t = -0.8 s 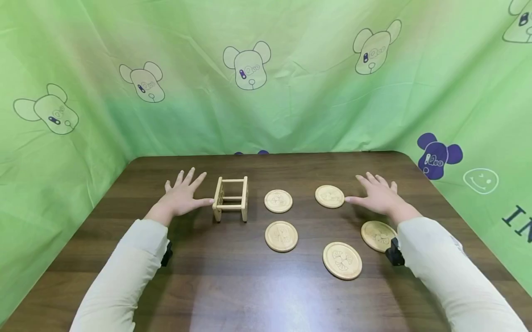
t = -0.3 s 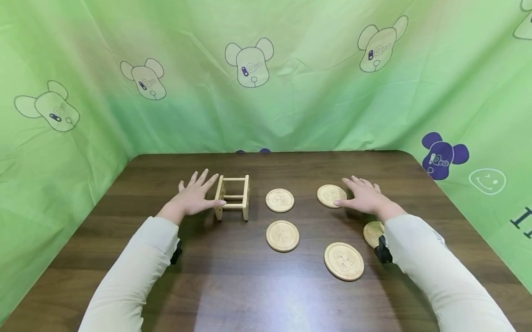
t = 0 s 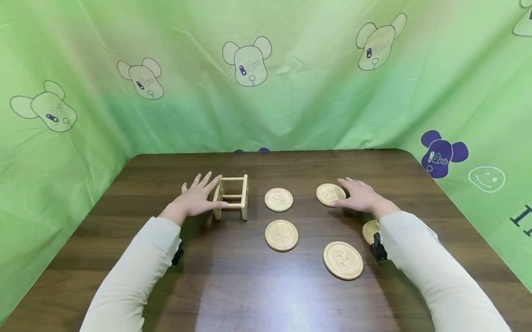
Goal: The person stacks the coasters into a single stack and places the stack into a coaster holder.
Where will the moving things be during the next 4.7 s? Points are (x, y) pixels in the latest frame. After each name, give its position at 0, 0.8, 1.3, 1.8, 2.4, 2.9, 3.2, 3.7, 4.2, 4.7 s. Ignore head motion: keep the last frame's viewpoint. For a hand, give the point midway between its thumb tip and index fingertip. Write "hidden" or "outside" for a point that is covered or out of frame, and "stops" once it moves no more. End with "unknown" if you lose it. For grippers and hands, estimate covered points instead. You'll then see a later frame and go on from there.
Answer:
round wooden coaster: (331, 195) (329, 193) (329, 193) (330, 194) (332, 200) (329, 209) (328, 212) stops
right hand: (349, 191) (339, 192) (339, 193) (340, 193) (341, 200) (339, 210) (336, 214) (334, 216) (334, 214) (342, 212)

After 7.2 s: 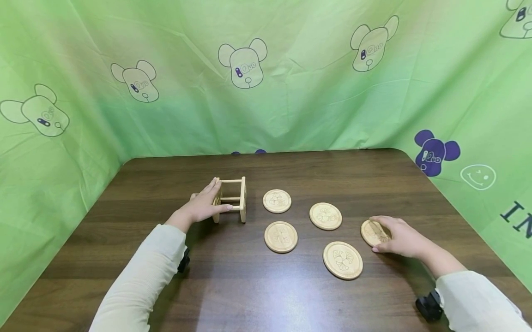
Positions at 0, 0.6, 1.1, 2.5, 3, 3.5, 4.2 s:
round wooden coaster: (378, 233) (378, 232) (368, 227) (342, 218) (332, 214) (328, 214) (328, 213)
right hand: (384, 234) (383, 233) (375, 227) (349, 218) (340, 214) (336, 214) (335, 216)

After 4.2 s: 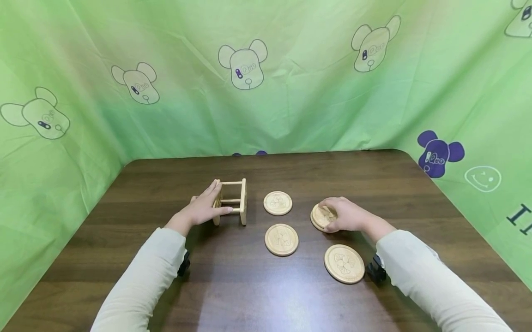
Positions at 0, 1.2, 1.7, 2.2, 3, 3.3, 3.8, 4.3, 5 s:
right hand: (336, 218) (342, 217) (350, 223) (351, 236) (352, 256) (354, 261) (353, 264) (352, 266) (350, 258)

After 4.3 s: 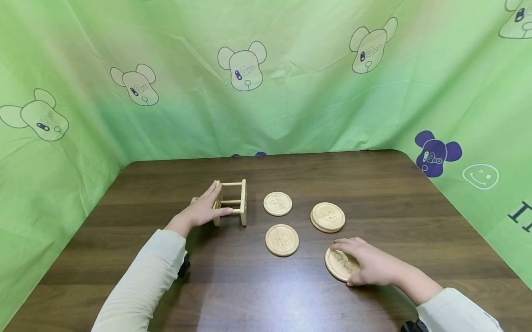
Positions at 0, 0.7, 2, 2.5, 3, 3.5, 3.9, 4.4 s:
round wooden coaster: (345, 263) (342, 257) (339, 226) (336, 217) (332, 214) stops
right hand: (353, 265) (350, 257) (347, 227) (344, 219) (341, 215) stops

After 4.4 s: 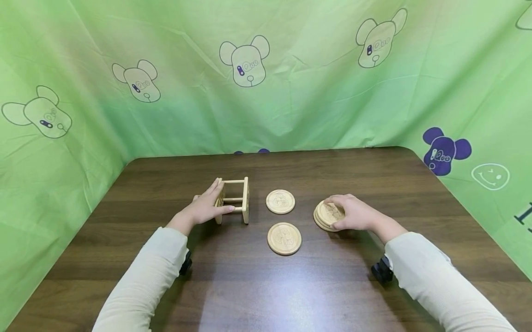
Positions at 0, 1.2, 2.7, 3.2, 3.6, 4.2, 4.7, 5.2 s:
right hand: (343, 214) (340, 210) (305, 202) (294, 200) (292, 201) (290, 202) (290, 201) (297, 200)

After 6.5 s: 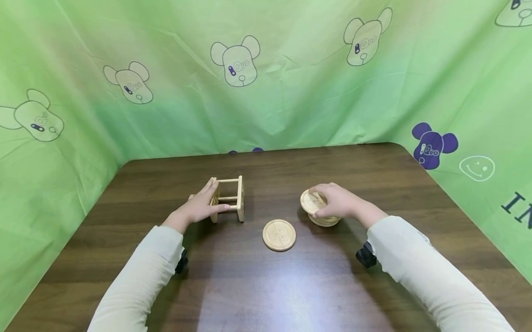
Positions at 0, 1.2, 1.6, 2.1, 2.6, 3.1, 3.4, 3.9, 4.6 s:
round wooden coaster: (316, 202) (329, 206) stops
right hand: (326, 203) (339, 207) (338, 209) (336, 206) (329, 204) (313, 210) (306, 215) (296, 225) (288, 235)

